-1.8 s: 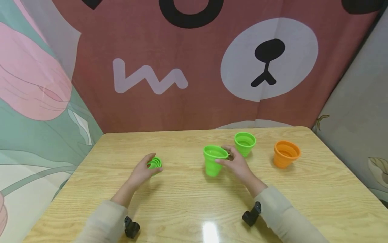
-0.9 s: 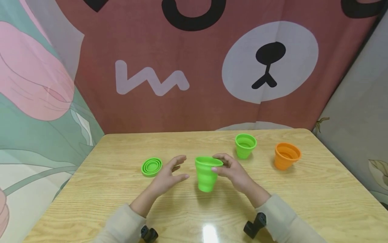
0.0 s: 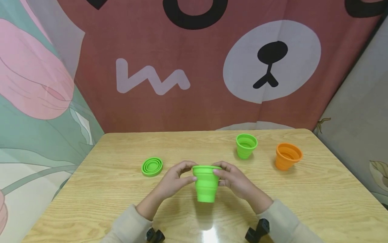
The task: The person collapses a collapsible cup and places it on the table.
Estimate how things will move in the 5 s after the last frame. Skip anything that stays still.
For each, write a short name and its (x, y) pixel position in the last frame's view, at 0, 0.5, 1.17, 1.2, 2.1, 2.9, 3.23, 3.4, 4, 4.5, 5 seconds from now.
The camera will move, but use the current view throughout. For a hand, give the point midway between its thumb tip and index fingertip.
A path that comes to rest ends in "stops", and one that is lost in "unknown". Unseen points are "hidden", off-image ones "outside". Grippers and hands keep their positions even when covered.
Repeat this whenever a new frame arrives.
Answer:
green collapsible cup: (207, 183) (205, 180) (203, 183) (202, 183) (204, 189) (205, 186) (205, 187) (203, 189) (205, 192) (203, 181) (204, 180)
left hand: (199, 173) (196, 172) (194, 176) (194, 177) (196, 181) (196, 184) (195, 186) (193, 188) (199, 181) (196, 173) (195, 173)
right hand: (213, 170) (213, 170) (213, 175) (213, 176) (217, 184) (220, 187) (218, 187) (216, 188) (215, 185) (216, 178) (217, 178)

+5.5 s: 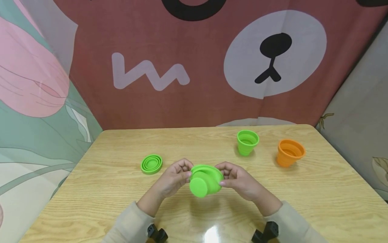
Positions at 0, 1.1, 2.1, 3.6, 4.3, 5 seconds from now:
green collapsible cup: (206, 180) (208, 177) (207, 186) (208, 186) (207, 187) (207, 190)
left hand: (194, 173) (198, 173) (200, 173) (204, 179) stops

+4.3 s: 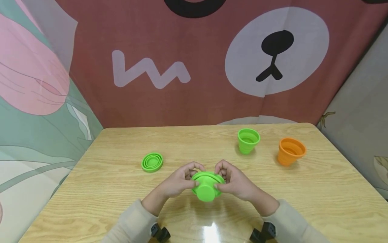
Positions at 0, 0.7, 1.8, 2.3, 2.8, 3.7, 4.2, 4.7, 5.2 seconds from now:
green collapsible cup: (207, 186) (207, 188) (208, 196) (205, 188) (207, 187) (205, 185) (207, 175) (207, 177) (209, 178)
left hand: (203, 179) (205, 179) (205, 190) (202, 186) (201, 183) (202, 173) (199, 165) (200, 167) (200, 169)
right hand: (217, 181) (214, 181) (211, 188) (215, 181) (215, 181) (214, 181) (218, 173) stops

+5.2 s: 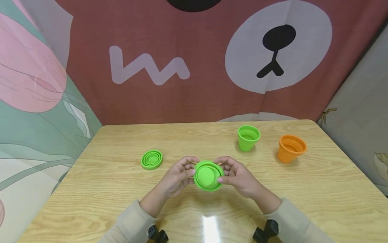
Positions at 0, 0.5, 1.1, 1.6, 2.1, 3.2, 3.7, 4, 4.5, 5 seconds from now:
green collapsible cup: (209, 175) (208, 180) (207, 174) (208, 177) (207, 176) (204, 175) (206, 171) (206, 170) stops

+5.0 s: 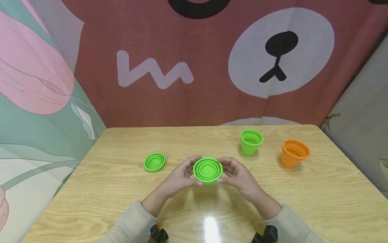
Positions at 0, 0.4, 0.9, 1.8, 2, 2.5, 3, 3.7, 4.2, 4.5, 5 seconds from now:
green collapsible cup: (208, 171) (206, 175) (204, 174) (191, 163) (190, 162) (184, 159) (183, 159) (184, 160) stops
left hand: (203, 169) (206, 174) (205, 174) (192, 162) (191, 161) (185, 158) (184, 158) (185, 159) (184, 161) (183, 160) (180, 156)
right hand: (219, 170) (218, 174) (217, 172) (242, 159) (250, 158) (260, 151) (263, 146) (258, 141) (257, 138) stops

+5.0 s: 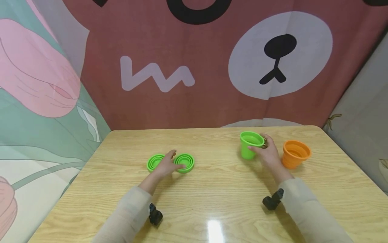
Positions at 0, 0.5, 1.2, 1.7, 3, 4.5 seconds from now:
green collapsible cup: (251, 145) (242, 153) (229, 166) (222, 173) (216, 180) (213, 190)
left hand: (182, 157) (187, 155) (202, 158) (210, 162) (208, 173) (204, 181)
right hand: (257, 139) (249, 146) (235, 157) (229, 162) (225, 170) (228, 186)

